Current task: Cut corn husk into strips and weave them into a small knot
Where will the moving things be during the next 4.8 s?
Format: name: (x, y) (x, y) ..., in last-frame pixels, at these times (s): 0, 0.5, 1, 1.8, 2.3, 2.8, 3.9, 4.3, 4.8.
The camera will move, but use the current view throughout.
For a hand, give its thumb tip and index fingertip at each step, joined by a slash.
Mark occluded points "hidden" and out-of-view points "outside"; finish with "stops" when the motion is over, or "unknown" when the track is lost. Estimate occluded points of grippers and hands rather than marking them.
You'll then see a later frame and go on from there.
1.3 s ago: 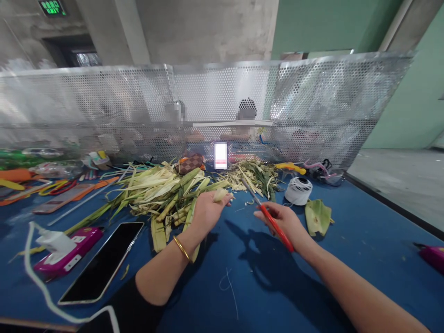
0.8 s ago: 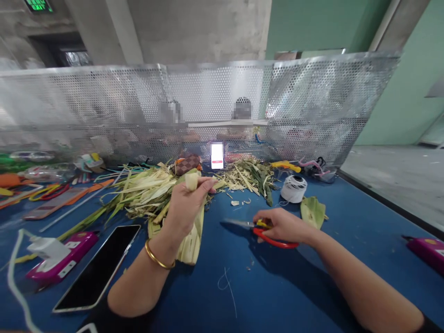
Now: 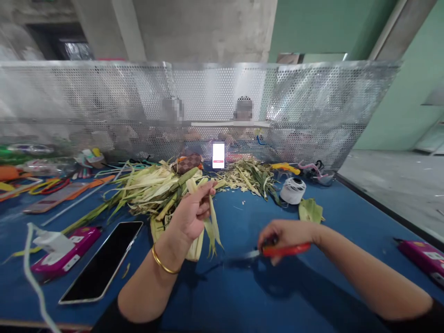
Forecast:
scissors with red and yellow handles: (267, 252) (255, 241) (272, 231) (263, 209) (258, 194) stops
bunch of corn husk strips: (211, 220) (205, 216) (212, 224) (240, 232) (252, 235) (251, 242) (243, 245) (242, 237) (242, 232)
left hand: (214, 180)/(216, 183) (206, 176)/(206, 178) (214, 183)/(216, 185) (256, 204)/(254, 204) (257, 197)/(259, 209) (266, 203)/(267, 226) (274, 218)/(269, 233) (265, 213)/(268, 225) (261, 207)/(264, 219)
right hand: (267, 261)/(258, 252) (254, 247)/(248, 239) (268, 231)/(262, 229) (256, 200)/(252, 201) (264, 198)/(267, 204) (260, 203)/(260, 207) (257, 209)/(262, 214) (259, 200)/(255, 202) (260, 197)/(256, 199)

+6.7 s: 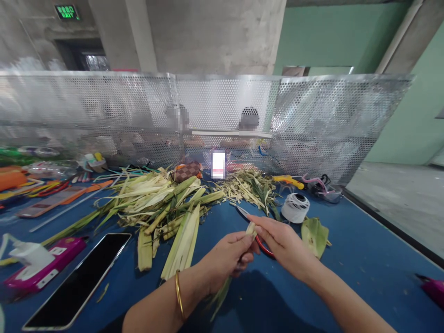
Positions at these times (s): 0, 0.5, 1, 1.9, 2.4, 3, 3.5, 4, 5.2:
bunch of corn husk strips: (247, 236) (247, 233) (247, 233) (255, 233) (258, 212) (251, 216) (226, 248) (222, 257) (254, 229)
left hand: (258, 233)/(255, 252) (255, 232)/(253, 250) (255, 232)/(253, 250) (257, 238)/(251, 253) (232, 215)/(230, 227) (233, 212)/(247, 226) (225, 216)/(228, 217) (232, 217)/(231, 225) (245, 232)/(248, 251)
right hand: (256, 226)/(243, 218) (258, 221)/(253, 219) (256, 222)/(253, 221) (264, 219)/(267, 221) (284, 201)/(287, 203) (270, 217)/(264, 222) (227, 291)/(229, 288) (218, 307)/(218, 305) (247, 228)/(249, 233)

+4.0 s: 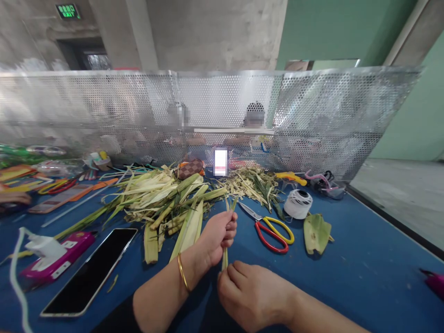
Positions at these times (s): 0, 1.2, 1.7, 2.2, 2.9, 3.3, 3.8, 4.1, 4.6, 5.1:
bunch of corn husk strips: (225, 250) (257, 223) (259, 221) (256, 221) (233, 239) (227, 243) (231, 252) (230, 253) stops
left hand: (235, 212)/(234, 220) (248, 226)/(251, 244) (251, 225)/(252, 239) (252, 225)/(251, 241) (230, 208)/(233, 210) (234, 213)/(234, 216) (238, 221)/(239, 224) (237, 221)/(238, 225) (238, 225)/(240, 228) (241, 227)/(243, 231)
right hand: (222, 297)/(222, 295) (250, 222)/(252, 227) (254, 219)/(255, 225) (251, 222)/(254, 229) (230, 239)/(233, 256) (244, 236)/(242, 242) (285, 197)/(283, 201) (279, 199)/(279, 204) stops

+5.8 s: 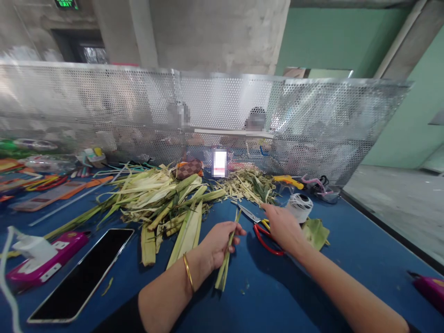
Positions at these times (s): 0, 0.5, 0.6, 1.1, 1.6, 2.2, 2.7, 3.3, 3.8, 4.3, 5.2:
scissors with red and yellow handles: (261, 228) (261, 228) (261, 228) (261, 228) (261, 228) (270, 237) (303, 264) (281, 241) (276, 267) (282, 263) (284, 255)
bunch of corn husk strips: (228, 254) (229, 259) (230, 261) (223, 249) (221, 244) (218, 245) (219, 244) (216, 242) (218, 245) (226, 245) (240, 233)
piece of white thread: (264, 207) (240, 244) (241, 247) (237, 241) (237, 237) (235, 227) (234, 223) (232, 233) (238, 226) (250, 223) (256, 221)
left hand: (237, 229)/(241, 230) (246, 235)/(246, 240) (247, 235)/(247, 240) (234, 222)/(233, 225) (231, 219)/(232, 221) (230, 217)/(229, 221) (228, 219)/(229, 221) (230, 214)/(227, 221) (237, 218)/(236, 226) (241, 220)/(245, 227) (250, 228)/(250, 240)
right hand: (270, 215)/(260, 209) (247, 258)/(233, 255) (248, 262)/(232, 256) (274, 197)/(285, 191) (291, 203)/(291, 189) (283, 247)/(272, 227) (295, 257)/(284, 258) (265, 235)/(269, 243) (240, 229)/(237, 226) (252, 221)/(255, 228) (266, 211)/(270, 219)

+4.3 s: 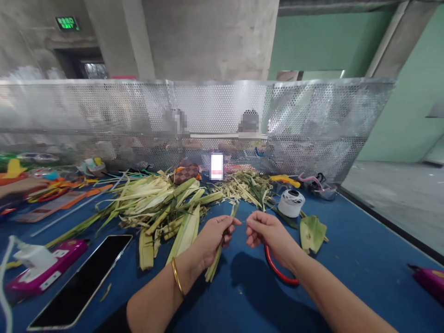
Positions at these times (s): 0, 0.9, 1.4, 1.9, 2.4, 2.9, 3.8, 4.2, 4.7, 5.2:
scissors with red and yellow handles: (272, 259) (275, 252) (275, 250) (271, 254) (277, 276) (280, 242) (277, 245) (268, 259) (280, 246) (269, 258)
bunch of corn husk strips: (221, 246) (234, 234) (240, 229) (243, 221) (241, 227) (235, 214) (238, 220) (247, 241) (237, 217) (248, 243)
piece of white thread: (243, 223) (250, 220) (251, 221) (249, 221) (243, 229) (237, 224) (238, 226) (249, 233) (239, 224) (248, 234)
left hand: (235, 220)/(239, 227) (244, 228)/(244, 240) (242, 233)/(243, 245) (241, 225)/(244, 236) (238, 231)/(241, 235) (232, 217)/(235, 222) (234, 220)/(236, 226) (243, 238)/(244, 245) (234, 220)/(236, 226) (242, 240)/(244, 247)
right hand: (244, 220)/(249, 228) (259, 210)/(263, 218) (260, 212)/(263, 220) (252, 218)/(257, 225) (249, 233)/(250, 242) (242, 234)/(245, 243) (242, 235)/(246, 249) (249, 225)/(254, 234) (239, 230)/(243, 242) (247, 227)/(254, 236)

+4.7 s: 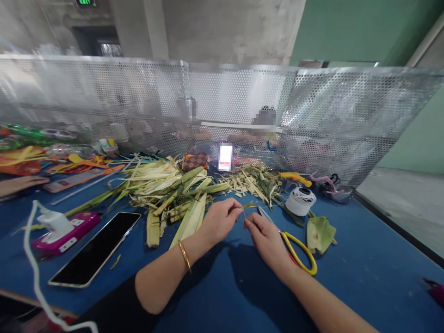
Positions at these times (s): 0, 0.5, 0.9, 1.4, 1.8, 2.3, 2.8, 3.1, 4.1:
scissors with red and yellow handles: (287, 240) (276, 250) (287, 236) (280, 265) (277, 258) (287, 238) (287, 239) (286, 239) (292, 241)
bunch of corn husk strips: (244, 207) (253, 233) (245, 209) (248, 227) (230, 239) (228, 242) (229, 245) (230, 246) (230, 251)
piece of white thread: (245, 215) (254, 225) (247, 215) (250, 225) (254, 221) (244, 220) (243, 224) (240, 226) (247, 221)
left hand: (241, 210)/(242, 216) (247, 230)/(249, 237) (245, 213)/(244, 218) (244, 228)/(246, 235) (255, 222)/(250, 227) (244, 217)/(242, 222) (243, 216)/(244, 218) (243, 215)/(244, 218) (248, 224)/(242, 217)
right hand: (245, 220)/(248, 232) (254, 218)/(260, 228) (246, 218)/(248, 229) (252, 221)/(255, 231) (252, 219)/(254, 225) (246, 221)/(250, 233) (247, 226)/(243, 227) (239, 227)/(237, 232) (251, 225)/(254, 227)

